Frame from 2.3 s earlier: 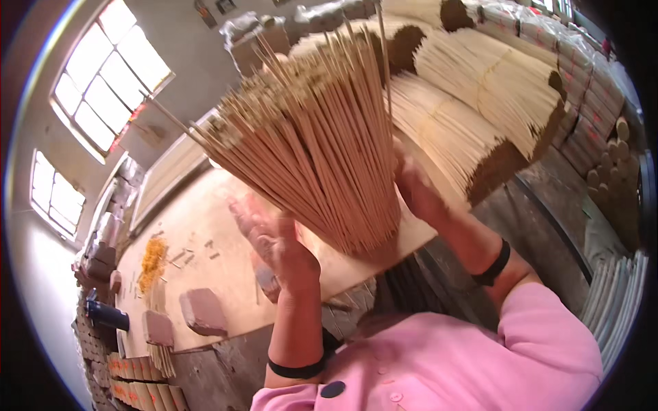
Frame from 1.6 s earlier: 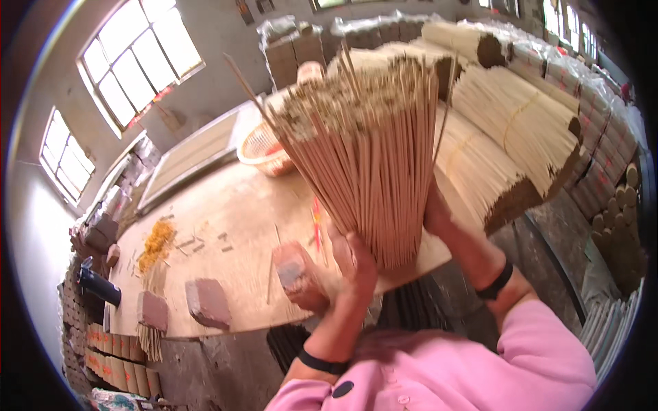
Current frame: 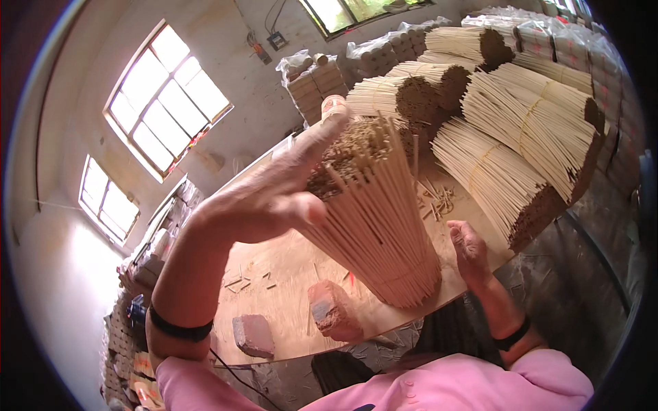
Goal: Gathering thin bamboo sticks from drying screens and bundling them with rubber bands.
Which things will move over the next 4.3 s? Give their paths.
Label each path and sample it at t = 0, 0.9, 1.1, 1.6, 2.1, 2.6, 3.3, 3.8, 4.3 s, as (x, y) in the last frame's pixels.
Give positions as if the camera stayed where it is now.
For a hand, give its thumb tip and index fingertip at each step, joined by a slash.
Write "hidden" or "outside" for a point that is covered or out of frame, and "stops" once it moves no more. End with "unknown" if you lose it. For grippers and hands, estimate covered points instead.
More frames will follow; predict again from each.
large tied bundle of bamboo sticks: (368, 218) (378, 212) (378, 212) (372, 210) (310, 271) (227, 9) (454, 47) hidden hidden
left hand: (320, 232)/(344, 109) (181, 388)/(185, 226) (371, 306)/(329, 275) (413, 289)/(321, 251) (326, 341)/(278, 308) (162, 23)/outside (380, 27)/(383, 49) unknown
right hand: (454, 229)/(452, 225) (453, 218)/(440, 208) (446, 185)/(418, 186) (440, 163)/(390, 171) (440, 176)/(393, 191) (439, 284)/(441, 260) (446, 290)/(439, 281) (458, 262)/(455, 240) (469, 238)/(467, 223)

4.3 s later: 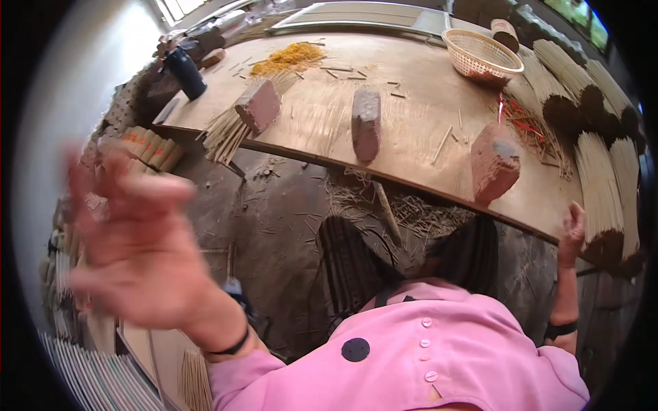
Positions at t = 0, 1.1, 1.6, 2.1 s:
right hand: (567, 212)/(571, 202) (393, 240)/(381, 233) (324, 283)/(321, 278) (363, 235)/(358, 221)

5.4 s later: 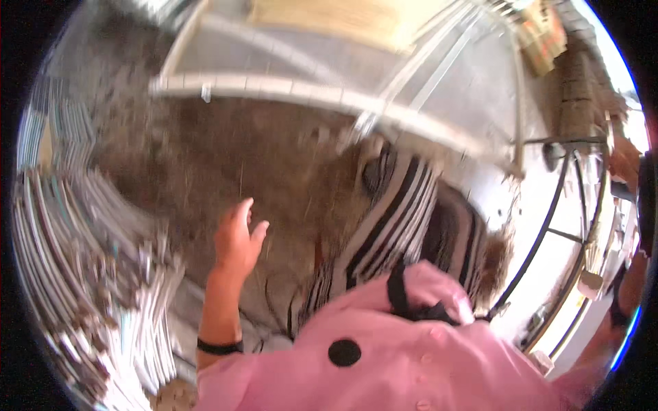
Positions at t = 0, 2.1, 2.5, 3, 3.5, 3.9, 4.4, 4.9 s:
bunch of loose bamboo sticks: (334, 17) (519, 223) (506, 187) (527, 186) (563, 216) (536, 264) (538, 241) (607, 322)
small handful of bamboo sticks: hidden hidden hidden (579, 247) (599, 249) stops
left hand: (262, 219)/(252, 197) (519, 188)/(523, 161) (519, 167)/(520, 137) (538, 170)/(535, 145) (558, 235)/(565, 202) (538, 271)/(545, 248) (543, 256)/(546, 240) (590, 337)/(601, 315)

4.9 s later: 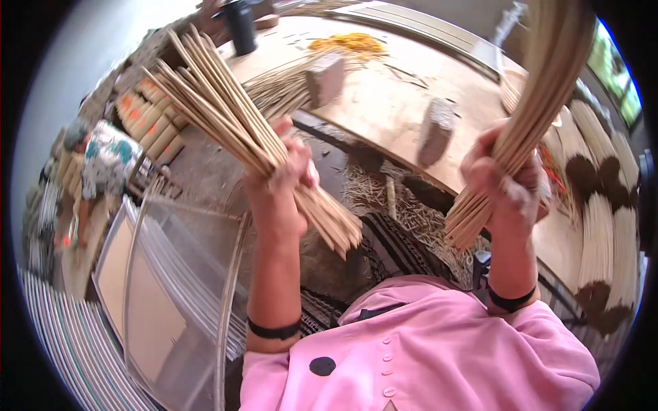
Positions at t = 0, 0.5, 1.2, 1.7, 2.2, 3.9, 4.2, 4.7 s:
bunch of loose bamboo sticks: (259, 149) (366, 51) (366, 107) (436, 116) (436, 116) hidden hidden hidden
handful of bamboo sticks: (524, 123) (503, 109) (514, 134) (486, 132) (482, 157) hidden hidden hidden
framed mesh drying screen: (185, 298) (185, 298) (185, 298) (185, 298) (185, 298) (110, 409) hidden hidden
left hand: (303, 147)/(285, 123) (388, 64)/(372, 49) (356, 130)/(333, 106) (444, 104)/(394, 76) (507, 133)/(482, 112) (202, 401)/(189, 408) unknown
right hand: (480, 167)/(482, 139) (474, 124)/(485, 121) (486, 144)/(484, 140) (460, 164)/(457, 164) (445, 208)/(443, 210) (199, 252)/(209, 242) unknown

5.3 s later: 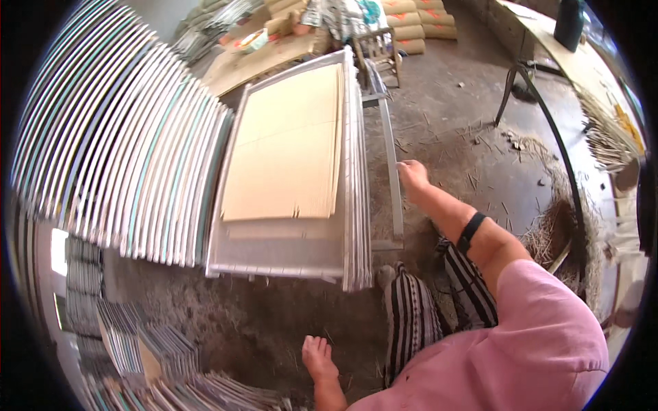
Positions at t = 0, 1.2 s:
drying screen covered with a layer of sticks: (286, 159) (309, 139)
right hand: (391, 165)/(394, 166) (355, 160)/(352, 165)

